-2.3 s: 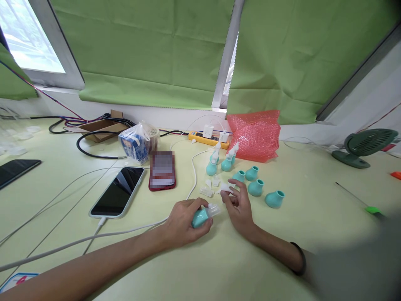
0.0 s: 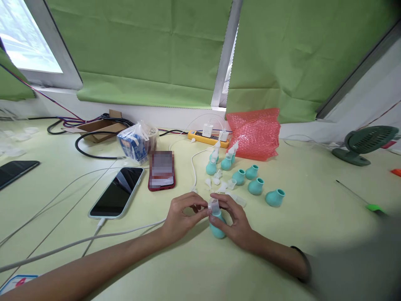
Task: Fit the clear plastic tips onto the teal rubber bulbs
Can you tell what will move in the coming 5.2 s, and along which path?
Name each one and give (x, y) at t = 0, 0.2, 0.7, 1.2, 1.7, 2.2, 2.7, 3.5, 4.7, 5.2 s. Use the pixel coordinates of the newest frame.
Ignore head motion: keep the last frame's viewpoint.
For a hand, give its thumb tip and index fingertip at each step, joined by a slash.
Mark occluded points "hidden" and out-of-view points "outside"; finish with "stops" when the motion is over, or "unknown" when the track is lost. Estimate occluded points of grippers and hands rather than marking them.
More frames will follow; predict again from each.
teal rubber bulb: (217, 227) (221, 225) (221, 227) (221, 227) (221, 228) (226, 224) (219, 218) (220, 226) (220, 237) (218, 232)
clear plastic collar: (214, 207) (214, 206) (213, 205) (212, 204) (211, 206) (221, 204) (207, 211) (216, 217) (205, 211) (204, 192)
left hand: (211, 211)/(211, 210) (209, 209)/(211, 212) (207, 210)/(210, 209) (207, 209)/(209, 209) (204, 210)/(204, 214) (200, 201)/(203, 203) (199, 206)/(203, 211) (209, 223)/(200, 222) (207, 211)/(204, 209) (199, 208)/(206, 201)
right hand: (212, 218)/(211, 197) (214, 212)/(208, 194) (213, 208)/(207, 194) (212, 207)/(206, 196) (211, 210)/(205, 199) (218, 209)/(216, 193) (207, 221)/(208, 217) (213, 227)/(204, 206) (212, 237)/(214, 241) (210, 236)/(211, 234)

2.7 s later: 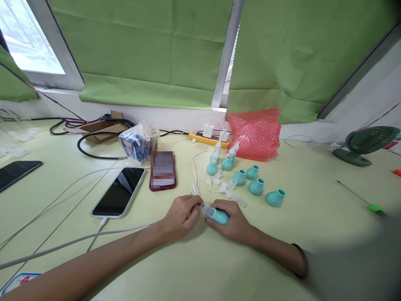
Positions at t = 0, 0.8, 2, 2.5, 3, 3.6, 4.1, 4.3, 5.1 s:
teal rubber bulb: (220, 217) (221, 226) (221, 237) (218, 231) (223, 214) (256, 183) (282, 162) (270, 168) (264, 172)
clear plastic collar: (207, 211) (217, 216) (206, 211) (205, 192) hidden hidden hidden hidden hidden
left hand: (200, 206)/(204, 211) (210, 222)/(201, 222) (208, 211)/(205, 209) (199, 208)/(207, 201) (194, 218)/(218, 195) (203, 214)/(217, 193) (205, 218)/(221, 203) stops
right hand: (208, 221)/(209, 217) (214, 227)/(204, 206) (212, 236)/(214, 241) (211, 236)/(212, 234) (214, 212)/(218, 214) (250, 177)/(249, 179) (271, 162)/(274, 161) (262, 167)/(266, 167) (241, 159)/(244, 136)

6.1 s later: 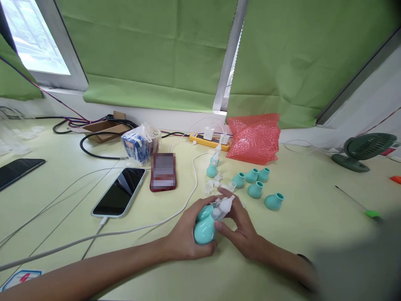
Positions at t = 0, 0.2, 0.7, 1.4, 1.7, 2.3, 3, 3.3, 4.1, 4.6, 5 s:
teal rubber bulb: (204, 232) (202, 229) (202, 224) (206, 226) (205, 227) (203, 214) (206, 220) (217, 223) (225, 243) (224, 240) (223, 238)
teal rubber bulb: (206, 213) (204, 218) (210, 231) (214, 234) hidden hidden (198, 200) (201, 202) (197, 201) stops
white nozzle tip: (227, 203) (226, 203) (232, 203) (228, 210) (238, 186) (221, 182) hidden hidden hidden hidden hidden
clear plastic collar: (217, 214) (216, 214) (219, 213) (222, 216) (221, 214) (216, 199) (223, 206) (228, 204) (218, 216) stops
clear plastic collar: hidden hidden (225, 226) (228, 229) (227, 224) (217, 205) (207, 186) (209, 190) (212, 195) (213, 197) (213, 201)
left hand: (211, 246)/(218, 201) (206, 245)/(216, 217) (205, 241)/(217, 224) (211, 246)/(219, 235) (215, 242)/(218, 227) (214, 223)/(210, 206) (217, 228)/(214, 207) (216, 233)/(216, 207) (212, 217)/(212, 215) (207, 211)/(212, 212) (209, 213)/(214, 213)
right hand: (218, 224)/(218, 197) (230, 207)/(228, 213) (230, 191)/(237, 211) (224, 192)/(230, 211) (239, 175)/(242, 192) (217, 185)/(219, 179) (225, 217)/(218, 198) (225, 214)/(216, 207) (216, 225)/(222, 228) (216, 221)/(219, 226) (216, 217)/(224, 224)

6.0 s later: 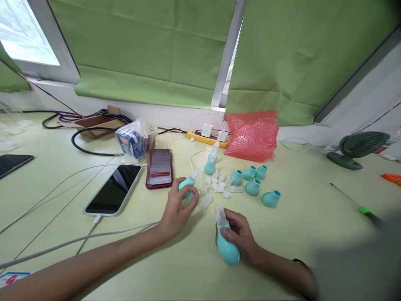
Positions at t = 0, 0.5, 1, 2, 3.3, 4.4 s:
teal rubber bulb: (228, 247) (222, 230) (220, 238) (225, 228) (236, 198) (237, 199)
teal rubber bulb: (186, 186) (192, 191) (202, 211) (193, 190) (201, 215) (214, 249)
clear plastic collar: (221, 217) (215, 205) (203, 224) (198, 206) hidden (194, 204)
clear plastic collar: (196, 175) (206, 185) (219, 213) (205, 184) (216, 209) (238, 234)
left hand: (197, 195)/(199, 198) (201, 203)/(206, 201) (214, 220)/(204, 236) (206, 209)/(205, 192) (204, 220)/(213, 205) (218, 253)/(222, 245)
right hand: (219, 227)/(224, 231) (214, 219)/(218, 223) (209, 242)/(206, 238) (221, 223)/(220, 224) (234, 204)/(236, 197) (229, 209)/(234, 232)

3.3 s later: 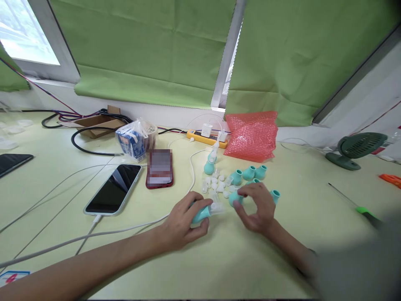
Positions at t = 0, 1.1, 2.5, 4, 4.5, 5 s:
teal rubber bulb: (200, 215) (214, 248) (216, 204) hidden (240, 169) (240, 169)
teal rubber bulb: (209, 168) (209, 168) (209, 168) (215, 158) (219, 230) (221, 248)
clear plastic collar: (216, 208) (237, 234) hidden hidden hidden hidden
white nozzle tip: hidden (214, 152) (214, 152) (239, 148) (207, 224) (208, 243)
clear plastic collar: hidden (212, 159) (212, 159) (228, 153) (213, 227) hidden
left hand: (204, 220)/(213, 204) (218, 252)/(222, 244) (204, 212)/(210, 205) (204, 215)/(209, 209) (212, 228)/(203, 227) (200, 247)/(197, 256)
right hand: (234, 204)/(236, 196) (228, 209)/(234, 231) (221, 209)/(220, 202) (227, 155)/(227, 157) (214, 224)/(215, 227) (214, 249)/(207, 243)

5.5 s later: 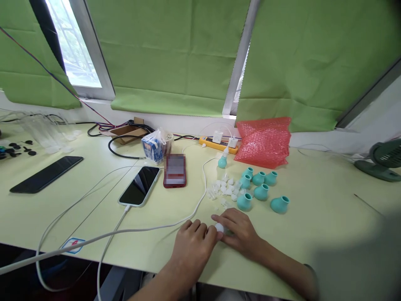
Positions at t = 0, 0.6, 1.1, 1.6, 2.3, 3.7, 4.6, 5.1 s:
teal rubber bulb: (228, 232) (234, 232) (239, 245) (238, 240) (231, 217) (228, 225) (225, 232) (223, 254)
white nozzle tip: (219, 228) (221, 224) (223, 228) (219, 222) (213, 202) hidden hidden hidden
clear plastic collar: hidden (226, 228) (230, 236) (228, 230) (220, 207) (218, 209) (210, 226) (210, 236)
left hand: (216, 229)/(210, 239) (220, 228)/(210, 226) (221, 230)/(214, 233) (222, 227)/(218, 228) (212, 207)/(217, 197) (209, 206)/(211, 208) (218, 226)/(211, 218) (219, 220)/(203, 235)
right hand: (217, 232)/(212, 218) (221, 232)/(218, 220) (228, 244)/(222, 224) (230, 237)/(223, 222) (220, 211)/(219, 212) (221, 217)/(219, 212) (217, 231)/(214, 225) (221, 253)/(214, 248)

